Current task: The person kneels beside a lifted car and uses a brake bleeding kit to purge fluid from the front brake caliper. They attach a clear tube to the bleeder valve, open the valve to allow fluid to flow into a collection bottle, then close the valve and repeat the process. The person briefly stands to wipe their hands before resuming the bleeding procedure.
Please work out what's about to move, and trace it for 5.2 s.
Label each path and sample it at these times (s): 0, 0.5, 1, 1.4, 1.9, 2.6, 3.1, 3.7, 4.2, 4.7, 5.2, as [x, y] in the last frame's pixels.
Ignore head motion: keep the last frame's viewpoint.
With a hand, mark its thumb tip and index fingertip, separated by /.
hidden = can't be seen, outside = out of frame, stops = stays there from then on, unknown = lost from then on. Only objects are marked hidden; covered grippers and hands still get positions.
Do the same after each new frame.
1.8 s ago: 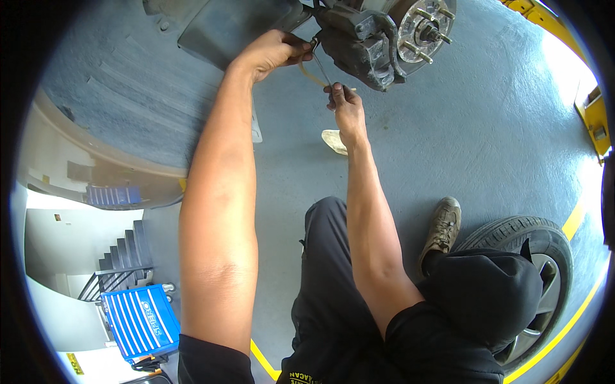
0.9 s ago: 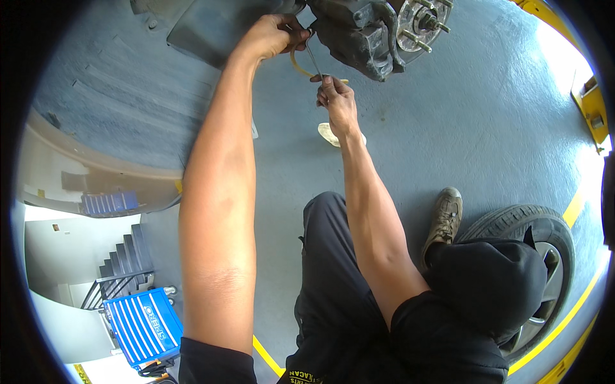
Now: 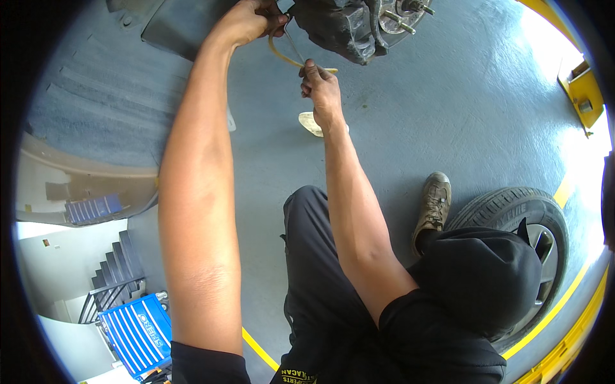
silver offset ring wrench: [293, 46] [292, 47] [291, 47] [291, 46] [290, 46] [236, 4] [285, 20] [298, 54] [286, 54] [287, 57] [291, 55]
clear yellowish bleeder tube: [292, 62] [293, 60] [294, 62] [293, 62] [292, 60] [298, 94] [294, 100] [297, 76] [288, 68] [287, 76] [288, 74]
left hand: [274, 26]/[278, 24] [267, 24]/[272, 20] [272, 20]/[275, 17] [273, 20]/[274, 19] [275, 18]/[276, 17] [267, 14]/[272, 17] [261, 14]/[267, 16] [281, 20]/[279, 22] [278, 20]/[273, 24] [274, 23]/[271, 26] [278, 19]/[275, 21]
right hand: [309, 59]/[300, 77] [306, 58]/[298, 78] [306, 57]/[297, 78] [305, 58]/[294, 77] [306, 57]/[298, 78] outside/[159, 1] [253, 9]/[224, 11] [319, 68]/[305, 76] [304, 66]/[294, 74] [307, 69]/[295, 82] [309, 67]/[297, 82]

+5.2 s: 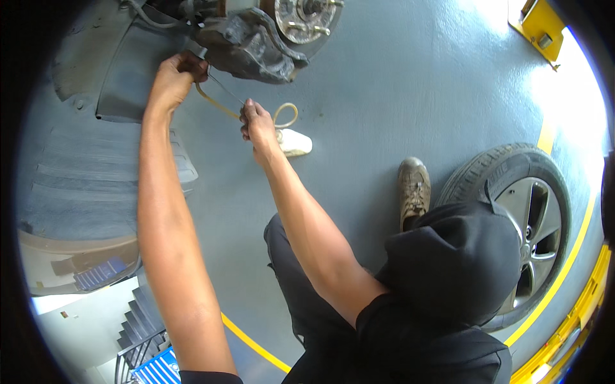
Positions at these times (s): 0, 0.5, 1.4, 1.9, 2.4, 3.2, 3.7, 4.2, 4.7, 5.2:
silver offset ring wrench: [230, 92] [227, 90] [228, 90] [227, 91] [228, 91] [227, 90] [226, 90] [226, 90] [227, 90] [157, 60]
clear yellowish bleeder tube: [230, 112] [230, 113] [229, 112] [230, 112] [231, 113] [230, 112] [230, 112] [230, 113] [229, 113] [246, 126]
left hand: [205, 65]/[204, 67] [203, 63]/[204, 66] [204, 62]/[204, 64] [204, 62]/[203, 65] [201, 62]/[203, 63] [204, 60]/[203, 63] [203, 61]/[203, 64] [202, 60]/[202, 63] [204, 60]/[203, 64] [187, 71]/[205, 61]
right hand: [249, 99]/[242, 115] [248, 97]/[241, 114] [247, 97]/[240, 114] [247, 97]/[240, 115] [248, 97]/[240, 115] [248, 96]/[240, 115] [247, 97]/[240, 114] [247, 97]/[239, 114] [249, 95]/[239, 112] [106, 91]/[83, 126]

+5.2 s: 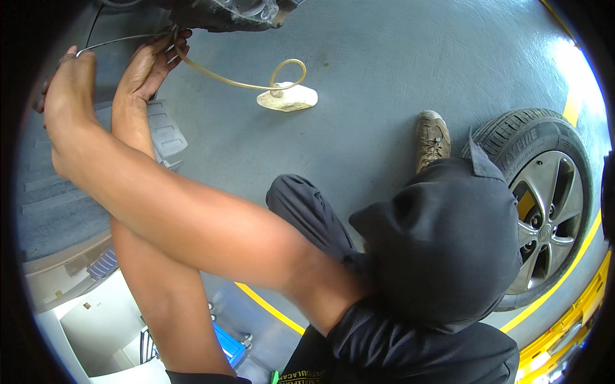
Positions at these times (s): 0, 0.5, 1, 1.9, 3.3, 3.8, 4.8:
silver offset ring wrench: [117, 39] [118, 45] [221, 48] [224, 44] [210, 48] stops
clear yellowish bleeder tube: [235, 84] [236, 84] [232, 78] [222, 75] [219, 84] stops
left hand: [161, 39]/[180, 25] [175, 34]/[188, 30] [184, 25]/[189, 26] [187, 24]/[190, 23] [176, 25]/[177, 26] stops
right hand: [70, 89]/[54, 131] [75, 57]/[62, 80] [253, 55]/[251, 78] [243, 52]/[238, 59] [238, 56]/[228, 67] stops

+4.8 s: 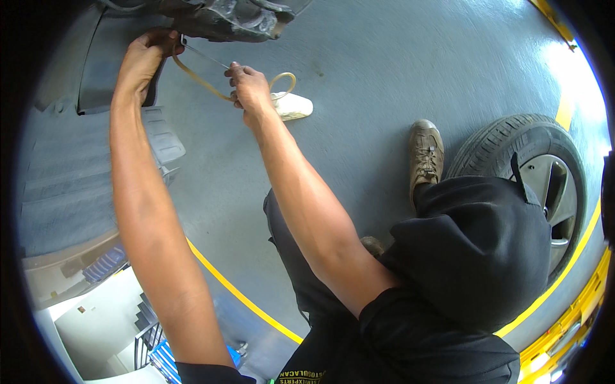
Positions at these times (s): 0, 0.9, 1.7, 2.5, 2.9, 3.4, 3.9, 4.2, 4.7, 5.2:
silver offset ring wrench: [209, 57] [215, 59] [212, 57] [211, 58] [212, 58] [211, 58] [210, 58] [174, 48] [119, 49] [179, 49]
clear yellowish bleeder tube: [218, 93] [222, 93] [220, 94] [218, 93] [219, 93] [218, 94] [217, 91] [255, 97] [235, 92] [208, 79]
left hand: [177, 33]/[177, 34] [183, 33]/[186, 35] [180, 34]/[182, 34] [180, 33]/[183, 33] [177, 36]/[181, 35] [179, 34]/[181, 36] [178, 32]/[181, 33] [174, 35]/[184, 35] [166, 41]/[179, 39] [178, 31]/[183, 32]
right hand: [235, 63]/[225, 77] [237, 65]/[229, 77] [236, 65]/[227, 78] [235, 65]/[226, 79] [236, 65]/[226, 79] [235, 65]/[225, 79] [233, 61]/[226, 79] [181, 51]/[170, 97] [72, 73]/[63, 87] [191, 50]/[202, 89]

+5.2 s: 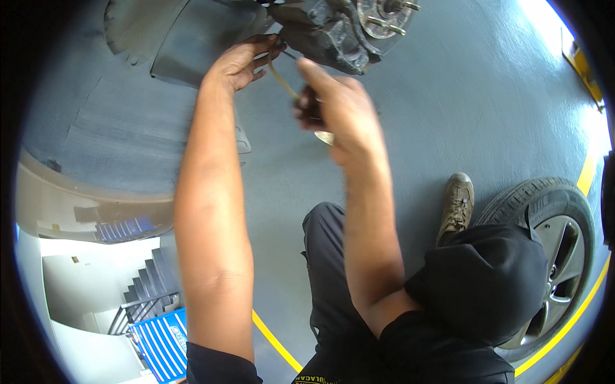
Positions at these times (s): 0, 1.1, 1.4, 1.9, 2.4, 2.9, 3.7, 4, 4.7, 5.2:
silver offset ring wrench: [291, 57] [301, 66] [299, 70] [299, 68] [297, 65] [285, 70] [292, 67] [298, 65] stops
clear yellowish bleeder tube: [289, 90] [301, 104] [300, 90] [298, 86] [297, 116] [292, 103] [288, 87] [295, 92] [300, 103] [296, 103]
left hand: [273, 37]/[275, 39] [282, 42]/[283, 39] [282, 47]/[283, 46] [270, 51]/[271, 49] [275, 74]/[273, 76] [264, 47]/[269, 51] [280, 39]/[282, 41] stops
right hand: [303, 62]/[302, 100] [318, 83]/[310, 86] [311, 89]/[307, 87] [308, 83]/[312, 78] [304, 78]/[307, 72] [306, 89]/[307, 83] [304, 86]/[311, 92] [309, 85]/[319, 97] [334, 65]/[334, 95] [319, 76]/[323, 92]

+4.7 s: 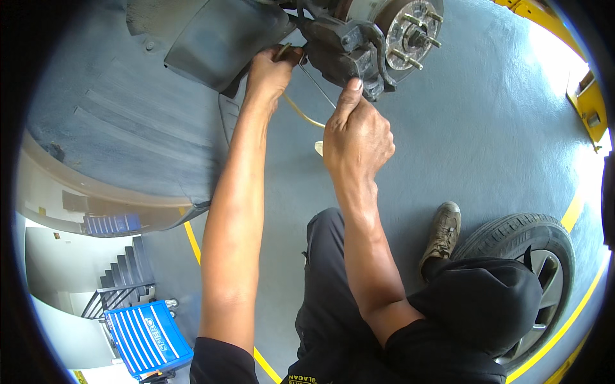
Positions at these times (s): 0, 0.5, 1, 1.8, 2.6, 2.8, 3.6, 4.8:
silver offset ring wrench: [320, 89] [316, 84] [317, 84] [331, 103] stops
clear yellowish bleeder tube: [307, 118] [303, 118] [310, 119] [361, 122] [491, 85] [541, 153] [526, 204] [524, 208]
white plastic collection bottle: [320, 148] [320, 148] [320, 148] [320, 148] [461, 179] [477, 192] stops
left hand: [300, 51]/[298, 54] [300, 51]/[300, 54] [276, 60]/[288, 61] [323, 140]/[317, 126] [447, 168]/[441, 160] [468, 184]/[467, 175] [387, 201]/[386, 190] [355, 223]/[327, 211]
right hand: [350, 89]/[343, 116] [330, 94]/[332, 110] [342, 93]/[338, 106] [375, 147]/[374, 148] [568, 101]/[566, 105] [578, 221]/[577, 214] [481, 279]/[500, 263] [455, 302]/[479, 289]

